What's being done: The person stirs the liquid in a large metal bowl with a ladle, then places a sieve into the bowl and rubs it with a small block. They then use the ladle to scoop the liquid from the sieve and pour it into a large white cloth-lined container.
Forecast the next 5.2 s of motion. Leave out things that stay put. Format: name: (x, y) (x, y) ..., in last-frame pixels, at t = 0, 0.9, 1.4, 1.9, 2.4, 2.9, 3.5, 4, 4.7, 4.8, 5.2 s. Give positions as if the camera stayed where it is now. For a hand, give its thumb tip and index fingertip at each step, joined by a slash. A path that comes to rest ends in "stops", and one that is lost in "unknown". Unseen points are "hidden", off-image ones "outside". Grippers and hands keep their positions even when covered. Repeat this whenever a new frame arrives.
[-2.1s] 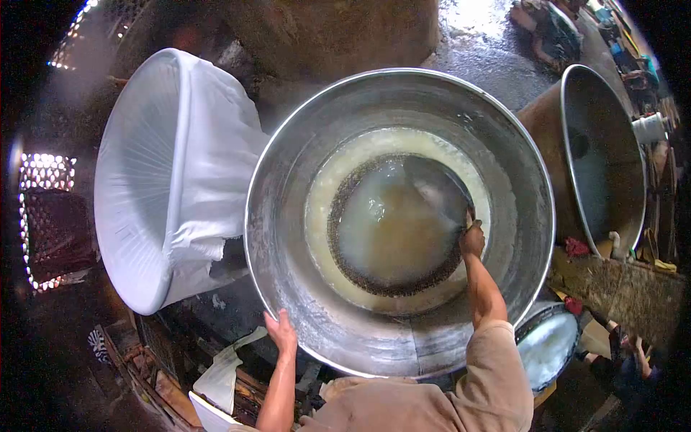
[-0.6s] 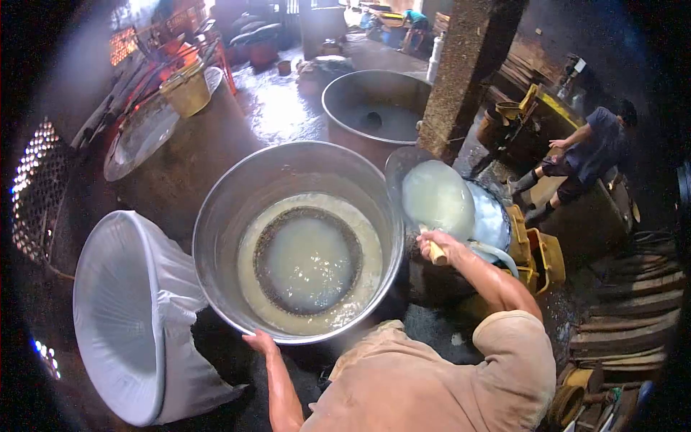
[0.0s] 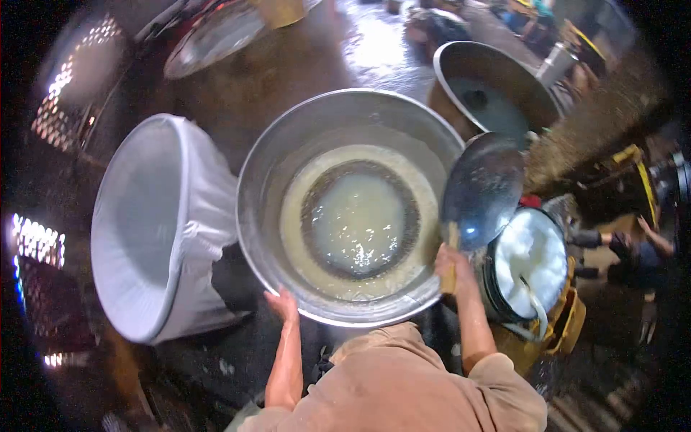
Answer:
metal ladle with wooden handle: (482, 194) (368, 221) (348, 232) (461, 219) (543, 248) (487, 203) (258, 292) (264, 310) stops
left hand: (281, 285)/(267, 288) (278, 281)/(267, 287) (279, 287)/(266, 290) (282, 284)/(266, 285) (282, 283)/(267, 283) (285, 283)/(278, 285) (253, 381)/(259, 361) (290, 400)/(292, 397) outside stops
right hand: (444, 246)/(442, 247) (391, 232)/(394, 229) (354, 269)/(356, 270) (455, 273)/(456, 274) (520, 267)/(521, 273) (454, 268)/(453, 267) (267, 272)/(251, 272) (257, 319)/(257, 317) (389, 402)/(387, 398) (384, 406)/(383, 402) (390, 401)/(394, 395)

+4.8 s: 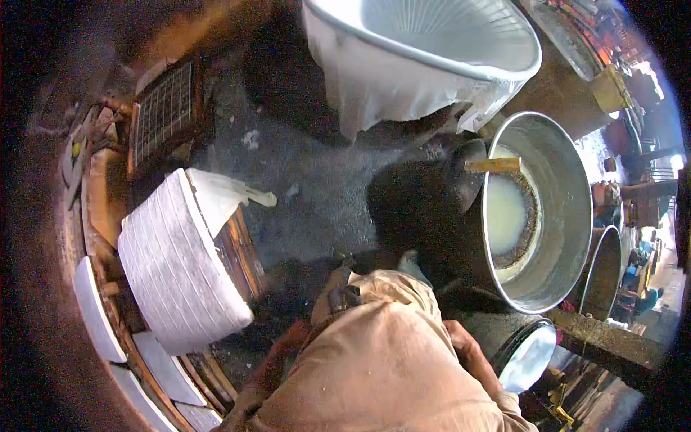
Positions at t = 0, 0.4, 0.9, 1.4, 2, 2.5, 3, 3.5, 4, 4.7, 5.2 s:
metal ladle with wooden handle: (471, 173) (471, 173) (471, 173) (476, 166) (524, 150) (534, 215) (483, 223) (520, 213) (559, 308) (574, 359) (581, 273)
left hand: (315, 332)/(316, 332) (316, 336)/(316, 335) (313, 339)/(314, 335) (329, 281)/(328, 269) (474, 186)/(467, 180) (489, 172)/(474, 174) (492, 170)/(476, 171) (487, 181)/(471, 168) (481, 183)/(474, 172) stops
right hand: (435, 333)/(431, 328) (430, 333)/(430, 332) (442, 350)/(442, 347) (494, 163)/(493, 149) (555, 197)/(558, 189) (541, 240)/(544, 243) (488, 248)/(487, 250) (515, 245)/(514, 248) (539, 320)/(538, 322) (576, 346)/(574, 349) (563, 275)/(561, 276)

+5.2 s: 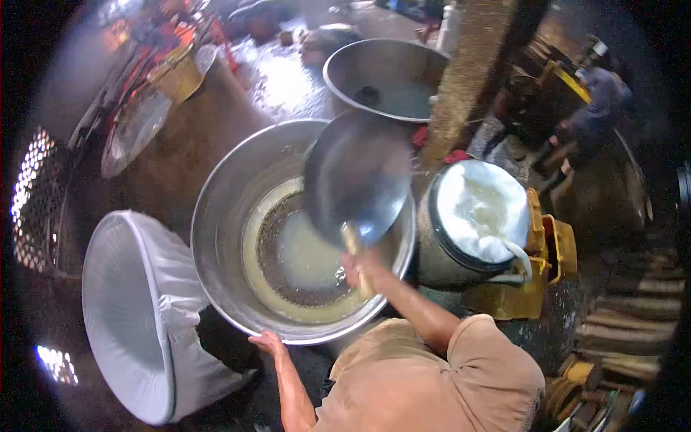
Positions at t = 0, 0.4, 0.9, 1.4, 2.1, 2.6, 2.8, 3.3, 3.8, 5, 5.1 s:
metal ladle with wooden handle: (357, 184) (305, 243) (315, 242) (294, 256) (419, 199) (474, 164) (424, 140) (307, 247) (318, 242) (249, 325) (244, 349)
left hand: (261, 328)/(256, 332) (264, 331)/(254, 340) (264, 331)/(254, 345) (265, 332)/(252, 341) (265, 328)/(257, 328) (265, 328)/(258, 329) (264, 328)/(254, 330) (266, 331)/(254, 342) (266, 330)/(256, 345) (302, 388)/(307, 390) (301, 390)/(308, 391)
right hand: (348, 256)/(350, 254) (338, 250)/(340, 248) (351, 229)/(352, 225) (314, 291)/(316, 290) (423, 245)/(425, 248) (446, 188)/(450, 194) (393, 202)/(393, 205) (338, 265)/(339, 263) (351, 223)/(354, 224) (295, 351)/(301, 350) (296, 361)/(302, 357)

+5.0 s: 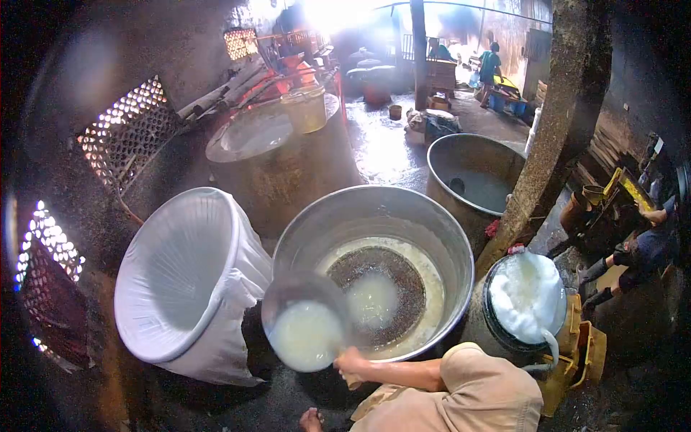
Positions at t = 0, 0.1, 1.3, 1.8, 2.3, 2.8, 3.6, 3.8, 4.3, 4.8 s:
metal ladle with wooden handle: (307, 323) (290, 340) (385, 290) (351, 288) (338, 278) (280, 314) (390, 260) (380, 292) (340, 284) (319, 278)
left hand: (311, 405)/(315, 408) (309, 405)/(315, 410) (310, 348)/(316, 360) (311, 348)/(316, 354) (315, 409)/(313, 406) (307, 397)/(308, 395) (322, 348)/(323, 353) (322, 345)/(323, 350) (321, 353)/(322, 358) (308, 412)/(306, 409)
right hand: (335, 359)/(340, 362) (331, 368)/(336, 369) (413, 295)/(416, 296) (357, 320)/(359, 321) (356, 321)/(357, 322) (328, 343)/(335, 334) (413, 269)/(419, 263) (408, 297)/(408, 304) (350, 318)/(350, 318) (343, 321)/(345, 321)

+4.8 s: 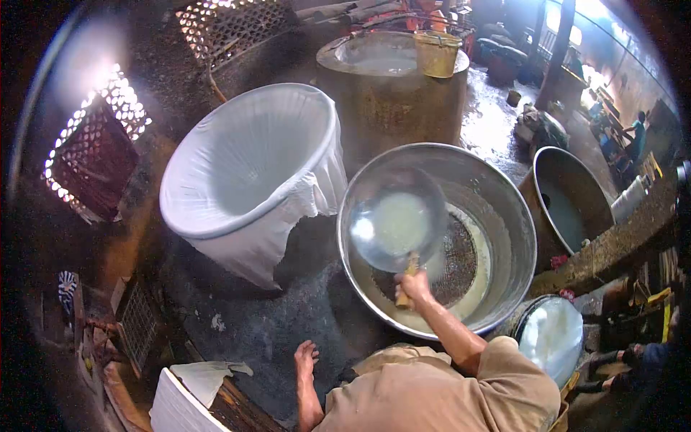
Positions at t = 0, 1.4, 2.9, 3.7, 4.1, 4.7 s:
metal ladle with wooden handle: (397, 220) (432, 261) (367, 194) (450, 240) (403, 259) (436, 221)
left hand: (311, 342)/(310, 338) (362, 290)/(358, 293) (354, 322)/(353, 319) (365, 295)/(359, 300) (365, 294)/(359, 300) (322, 335)/(321, 330)
right hand: (398, 273)/(400, 274) (450, 283)/(450, 286) (385, 259)/(390, 262) (468, 260)/(473, 254) (403, 290)/(404, 292) (429, 268)/(432, 268)

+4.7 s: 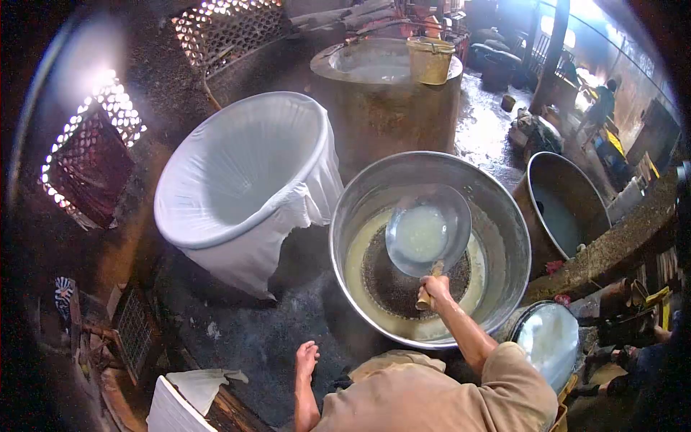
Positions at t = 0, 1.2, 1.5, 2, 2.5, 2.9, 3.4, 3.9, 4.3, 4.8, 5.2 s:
metal ladle with wooden handle: (428, 231) (436, 248) (442, 255) (390, 245) (420, 231) (347, 228) (402, 246) (448, 241) (396, 272) (403, 228) (362, 236)
left hand: (315, 345)/(314, 340) (357, 306)/(352, 314) (357, 307)/(353, 313) (353, 309)/(347, 311) (312, 348)/(311, 344) (325, 350)/(324, 345) (349, 317)/(346, 316) (355, 310)/(346, 319) (357, 306)/(353, 314) (331, 327)/(328, 322) (315, 351)/(313, 347)
right hand: (421, 278)/(424, 278) (453, 269)/(458, 271) (456, 277)/(460, 279) (385, 281)/(387, 283) (418, 275)/(420, 276) (367, 288)/(376, 283) (408, 288)/(411, 290) (464, 260)/(469, 259) (401, 303)/(402, 304) (399, 275)/(402, 275) (371, 291)/(380, 284)

